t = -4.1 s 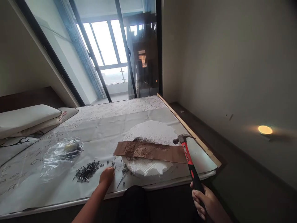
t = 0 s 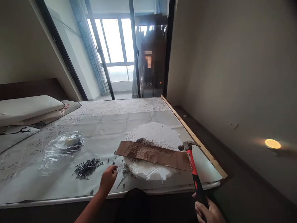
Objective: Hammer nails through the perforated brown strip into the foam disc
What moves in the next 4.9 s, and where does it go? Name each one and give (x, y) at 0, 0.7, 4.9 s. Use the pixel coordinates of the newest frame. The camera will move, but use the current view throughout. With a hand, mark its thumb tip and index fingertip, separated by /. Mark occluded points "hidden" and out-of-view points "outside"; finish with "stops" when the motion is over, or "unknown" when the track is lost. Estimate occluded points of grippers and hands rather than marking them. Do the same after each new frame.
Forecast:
left hand: (116, 171)/(118, 170) (118, 166)/(120, 162) (173, 153)/(174, 156)

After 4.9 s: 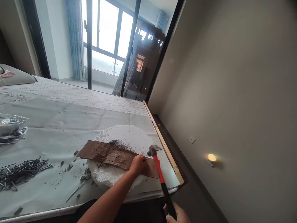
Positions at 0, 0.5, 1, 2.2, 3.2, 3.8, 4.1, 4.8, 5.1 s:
red and black claw hammer: hidden hidden (158, 176) (140, 137) (142, 139) stops
left hand: (146, 161)/(146, 165) (145, 161)/(147, 165) (142, 156)/(144, 155) (130, 164)/(133, 166) (130, 164)/(135, 161) (132, 165)/(137, 160) (132, 165)/(137, 161) (132, 159)/(135, 155) (132, 159)/(133, 153)

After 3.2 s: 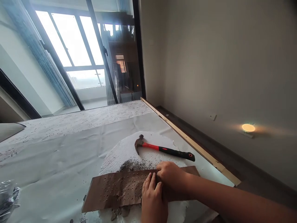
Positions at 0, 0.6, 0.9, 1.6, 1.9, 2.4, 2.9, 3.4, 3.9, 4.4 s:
left hand: (158, 192)/(164, 183) (162, 194)/(165, 180) (161, 193)/(166, 183) (158, 181)/(159, 173) (157, 182)/(155, 173) (155, 188)/(152, 171) (156, 187)/(153, 171) (155, 190)/(150, 169) (165, 192)/(161, 172) (151, 189)/(159, 185)

